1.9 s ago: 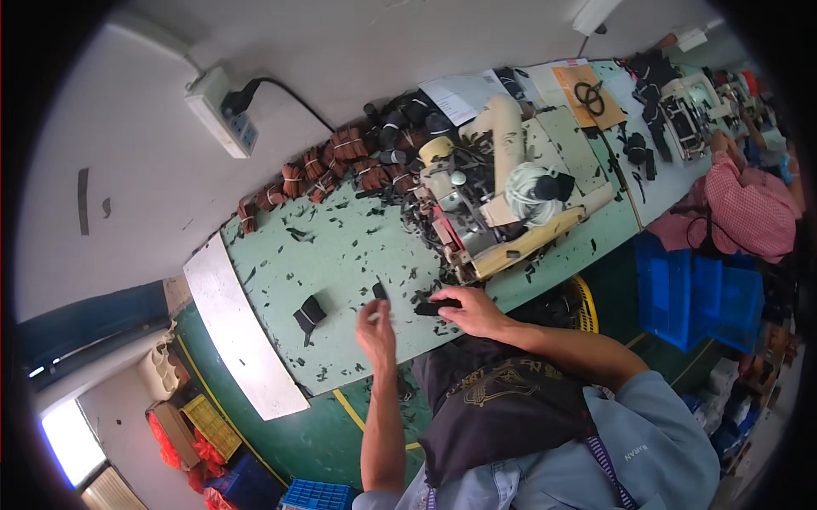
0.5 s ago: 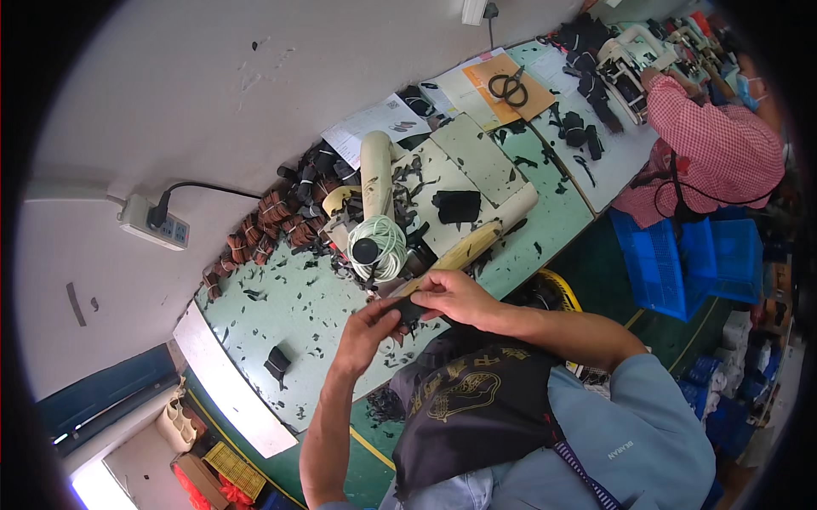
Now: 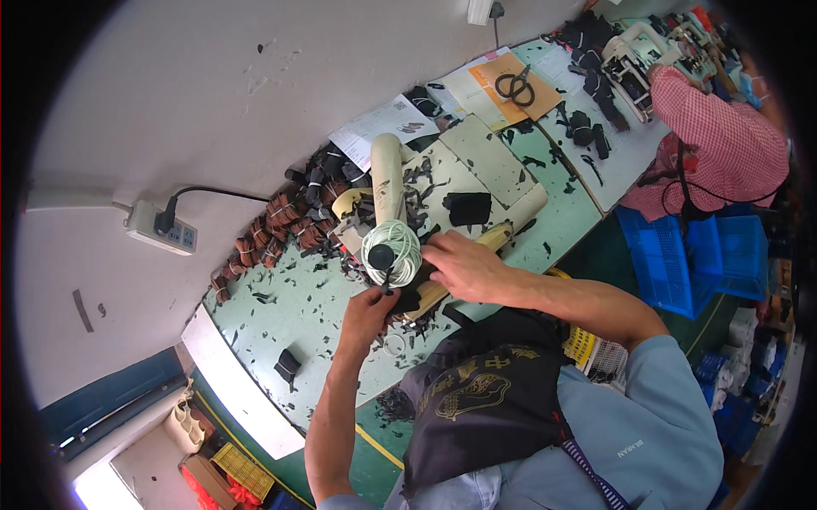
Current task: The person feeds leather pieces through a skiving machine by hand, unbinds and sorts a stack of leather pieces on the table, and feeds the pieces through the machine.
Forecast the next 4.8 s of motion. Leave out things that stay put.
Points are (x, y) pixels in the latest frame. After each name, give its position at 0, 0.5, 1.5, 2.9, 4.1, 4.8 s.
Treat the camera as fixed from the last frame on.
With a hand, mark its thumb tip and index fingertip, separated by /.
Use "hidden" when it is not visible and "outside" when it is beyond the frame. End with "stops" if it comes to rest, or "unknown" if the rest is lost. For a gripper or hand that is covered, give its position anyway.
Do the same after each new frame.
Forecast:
left hand: (395, 290)/(398, 299) (402, 291)/(399, 301) (398, 293)/(394, 304) (407, 289)/(403, 284) (411, 287)/(409, 293) (402, 292)/(400, 294)

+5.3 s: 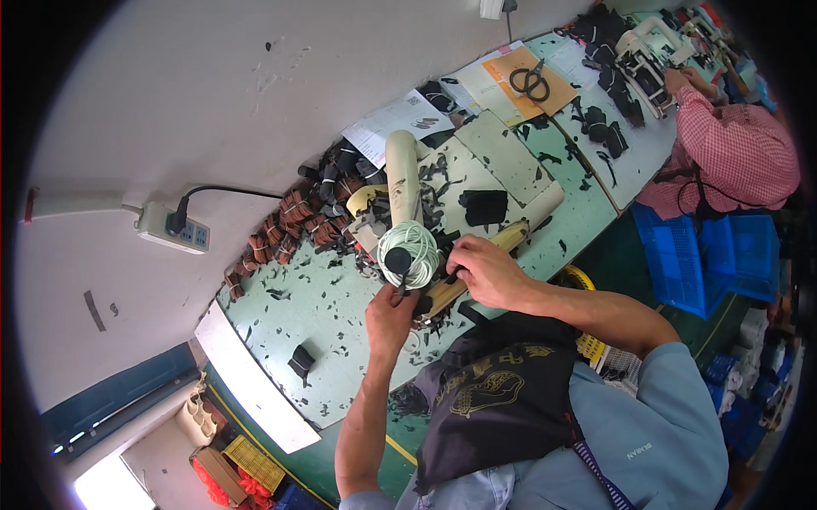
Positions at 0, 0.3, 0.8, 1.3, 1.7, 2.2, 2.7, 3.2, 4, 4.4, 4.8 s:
small stack of black leather pieces: (421, 303) (413, 300) (421, 306) (442, 320) (422, 312) (418, 313) (428, 307) (421, 307) (453, 273) (474, 236) (475, 223)
left hand: (419, 290)/(414, 288) (417, 299)/(418, 290) (417, 290)/(418, 300) (440, 302)/(435, 301) (421, 291)/(419, 295) (412, 293)/(409, 297) (422, 288)/(415, 284) (419, 290)/(413, 296) (417, 292)/(407, 280) (409, 306)/(398, 298) (432, 318)/(424, 308)
right hand: (461, 273)/(454, 269) (462, 272)/(454, 264) (455, 277)/(446, 272) (461, 278)/(452, 273) (462, 279)/(453, 274) (460, 275)/(452, 272) (458, 276)/(449, 271) (459, 278)/(447, 270) (467, 275)/(456, 267) (486, 245)/(477, 230) (491, 227)/(484, 216)

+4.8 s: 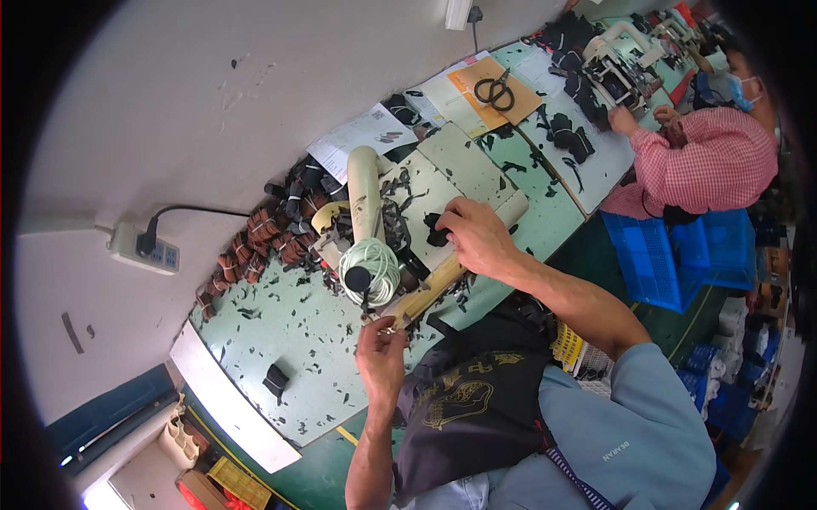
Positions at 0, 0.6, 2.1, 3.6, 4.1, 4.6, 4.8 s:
stack of skived black leather pieces: (438, 223) (376, 431) (369, 417) hidden hidden hidden hidden
bundle of black leather pieces: (276, 381) (276, 381) (276, 381) (297, 419) (292, 421) (304, 421) (305, 421)
white rubber band: hidden (383, 350) (403, 408) hidden hidden hidden hidden
white rubber band: (274, 382) (274, 382) (274, 382) (290, 428) (287, 433) (303, 436) (304, 434)
left hand: (400, 333)/(391, 323) (381, 417)/(382, 417) (373, 422)/(362, 395) (329, 416)/(294, 409) (329, 424)/(301, 401) (331, 433)/(310, 397) (329, 431)/(314, 397)
right hand: (454, 239)/(447, 228) (398, 363)/(391, 358) (381, 398)/(390, 403) (312, 419)/(311, 395) (316, 416)/(313, 401) (340, 414)/(327, 415) (339, 415)/(327, 416)

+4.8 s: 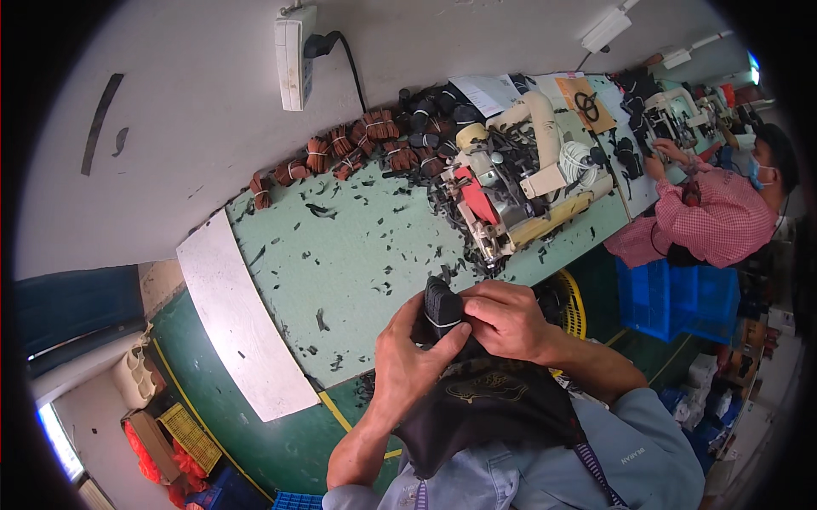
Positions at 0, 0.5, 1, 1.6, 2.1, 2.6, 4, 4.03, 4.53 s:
bundle of black leather pieces: (442, 310) (436, 303) (398, 320) (409, 309) (398, 320) (370, 307) (394, 311) (393, 312) (390, 316)
white rubber band: (444, 324) (446, 312) (453, 294) (458, 282) stops
left hand: (463, 328)/(428, 296) (449, 322)/(421, 296) (404, 336)/(389, 323) (423, 317)/(393, 292) (429, 333)/(410, 303) (403, 308)/(380, 284) (417, 317)/(400, 296) (416, 319)/(399, 297) (410, 323)/(398, 304)
right hand: (471, 313)/(467, 308) (471, 305)/(472, 309) (443, 320)/(442, 314) (400, 281)/(402, 282) (395, 325)/(394, 309) (400, 301)/(405, 292) (413, 311)/(419, 298) (412, 311)/(418, 299) (402, 317)/(414, 304)

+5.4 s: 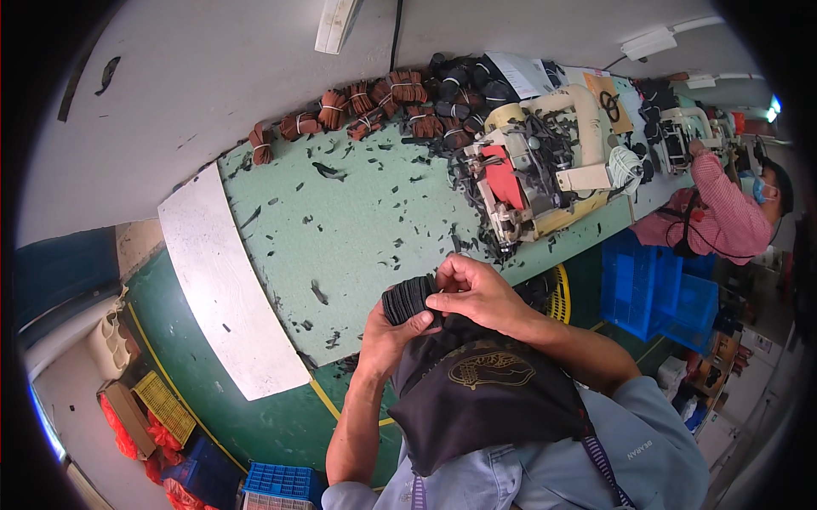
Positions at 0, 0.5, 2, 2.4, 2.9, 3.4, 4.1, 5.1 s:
bundle of black leather pieces: (411, 301) (411, 301) (374, 309) (373, 308) (369, 311) (363, 311) (349, 327) (373, 320)
left hand: (430, 311)/(424, 289) (431, 310)/(421, 292) (382, 307)/(383, 295) (381, 309)/(385, 296) (369, 308)/(378, 295) (360, 307)/(372, 294) (367, 323)/(351, 307) (386, 318)/(389, 310)
right hand: (431, 300)/(441, 289) (432, 302)/(439, 288) (417, 247)/(408, 227) (391, 292)/(373, 280) (386, 294)/(376, 283) (377, 291)/(368, 283) (355, 311)/(363, 296) (414, 292)/(405, 281)

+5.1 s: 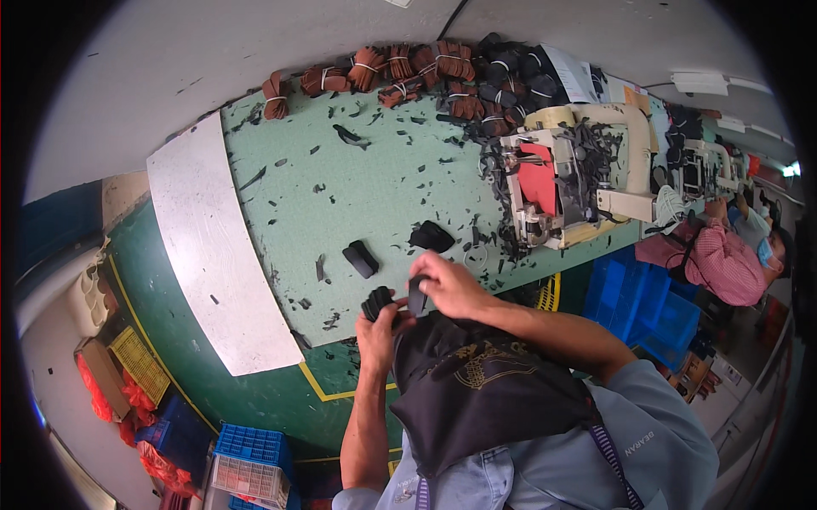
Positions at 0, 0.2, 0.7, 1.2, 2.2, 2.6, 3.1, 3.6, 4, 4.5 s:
bundle of black leather pieces: (378, 303) (379, 304) (383, 301) (373, 305) (379, 292) (401, 294) (449, 295) (525, 281) (549, 280) (554, 294)
left hand: (392, 304)/(395, 294) (388, 300)/(393, 293) (394, 302)/(401, 297) (384, 299)/(393, 293) (404, 305)/(367, 259) (415, 312)/(400, 283) (460, 309)/(449, 292) (502, 294)/(501, 279) (535, 287)/(522, 268) (398, 270)/(381, 270)
right hand: (425, 279)/(417, 266) (436, 246)/(428, 233) (398, 291)/(384, 279) (391, 292)/(385, 283) (383, 311)/(391, 290) (414, 304)/(417, 288) (465, 301)/(459, 280) (532, 280)/(533, 266) (556, 280)/(552, 266) (562, 296)/(549, 283)

